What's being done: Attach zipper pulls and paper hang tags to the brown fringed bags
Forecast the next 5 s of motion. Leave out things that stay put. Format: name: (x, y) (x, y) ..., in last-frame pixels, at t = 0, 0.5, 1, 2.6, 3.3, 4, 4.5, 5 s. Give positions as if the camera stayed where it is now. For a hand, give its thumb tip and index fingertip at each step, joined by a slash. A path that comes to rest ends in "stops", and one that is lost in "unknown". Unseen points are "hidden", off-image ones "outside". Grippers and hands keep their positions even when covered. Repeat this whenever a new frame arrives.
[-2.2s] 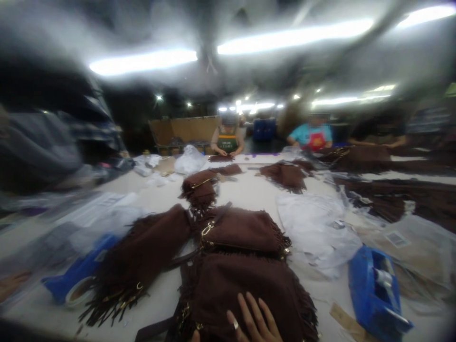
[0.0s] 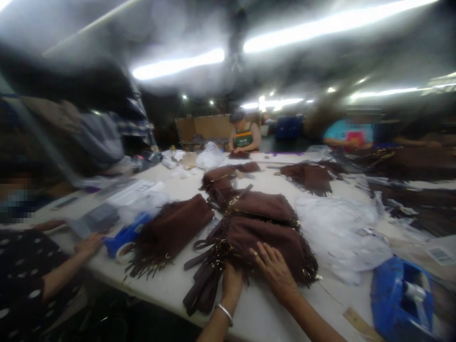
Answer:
brown fringed bag: (262, 249) (262, 243) (262, 244) (252, 244) stops
blue tape dispenser: (403, 301) (403, 301) (403, 301) (403, 301) (409, 299) (416, 296) stops
brown paper tag: (362, 325) (362, 325) (362, 325) (362, 325) (362, 325) outside outside outside
left hand: (246, 266)/(236, 254) (225, 260)/(221, 244) (220, 265)/(220, 240) (234, 259)/(231, 262) unknown
right hand: (264, 264)/(253, 249) (270, 263)/(258, 243) (267, 266)/(255, 237) (280, 278)/(276, 261) outside/(405, 333) (420, 320)/outside outside outside

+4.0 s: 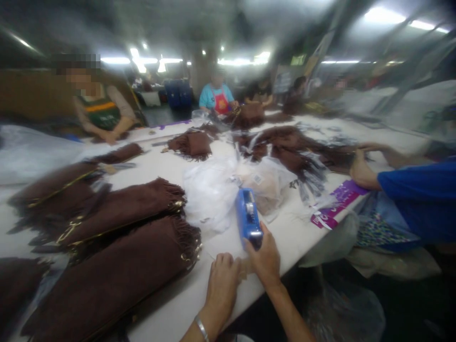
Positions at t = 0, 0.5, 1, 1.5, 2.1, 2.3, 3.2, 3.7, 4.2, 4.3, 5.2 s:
brown paper tag: (244, 267) (257, 273) (342, 197) hidden hidden hidden hidden hidden hidden hidden hidden
small translucent wrapping sheet: hidden hidden hidden hidden (223, 226) (221, 227) (221, 226) (219, 236) (219, 260) (218, 263) (203, 313)
left hand: (237, 272)/(241, 265) (249, 278)/(251, 272) unknown
right hand: (249, 239)/(263, 222) (262, 275)/(260, 262) (343, 203)/(338, 204) (288, 158)/(284, 155) (231, 239)/(223, 228) (228, 226)/(223, 215) (224, 231)/(219, 223) (233, 246)/(223, 235) (231, 261)/(222, 249) (226, 262)/(221, 248) (224, 341)/(212, 328)

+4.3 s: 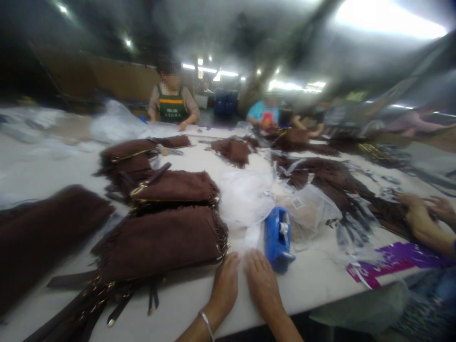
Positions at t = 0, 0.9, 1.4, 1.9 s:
small translucent wrapping sheet: (242, 266) (224, 303) (213, 323) outside
left hand: (233, 270)/(241, 260) (214, 294)/(219, 293) (194, 321)/(200, 331) outside
right hand: (249, 268)/(247, 253) (238, 340)/(229, 321) (229, 333)/(222, 323) outside

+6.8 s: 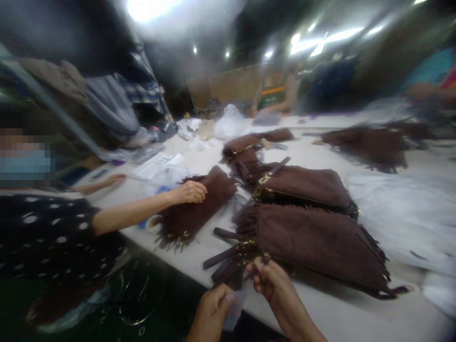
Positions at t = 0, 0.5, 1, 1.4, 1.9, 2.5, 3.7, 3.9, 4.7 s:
small translucent wrapping sheet: (234, 307) (234, 304) (240, 295) (240, 296) (251, 299) (260, 288) (265, 274) (266, 274) (270, 274)
left hand: (234, 293)/(235, 309) (239, 296)/(232, 303) (240, 294)/(235, 300) (241, 295)/(236, 302) (252, 289)/(252, 294) (258, 271)/(262, 271) (259, 261)/(259, 262) (262, 261)/(261, 262) (268, 256)/(264, 262)
right hand: (258, 262)/(256, 264) (261, 268)/(258, 262) (260, 268)/(258, 264) (260, 267)/(259, 263) (259, 269)/(261, 273) (268, 278)/(264, 278) (272, 265)/(272, 275) (273, 265)/(271, 273) (273, 262)/(271, 266)

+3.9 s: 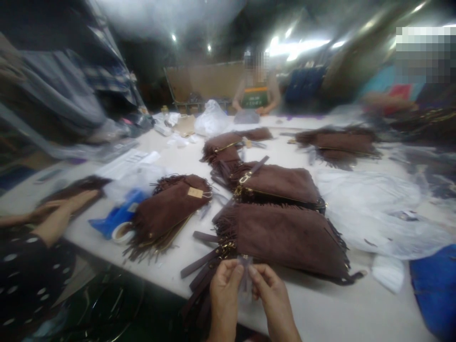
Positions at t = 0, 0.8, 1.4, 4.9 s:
right hand: (252, 268)/(250, 276) (252, 265)/(250, 268) (252, 270)/(247, 270) (328, 310)/(320, 303)

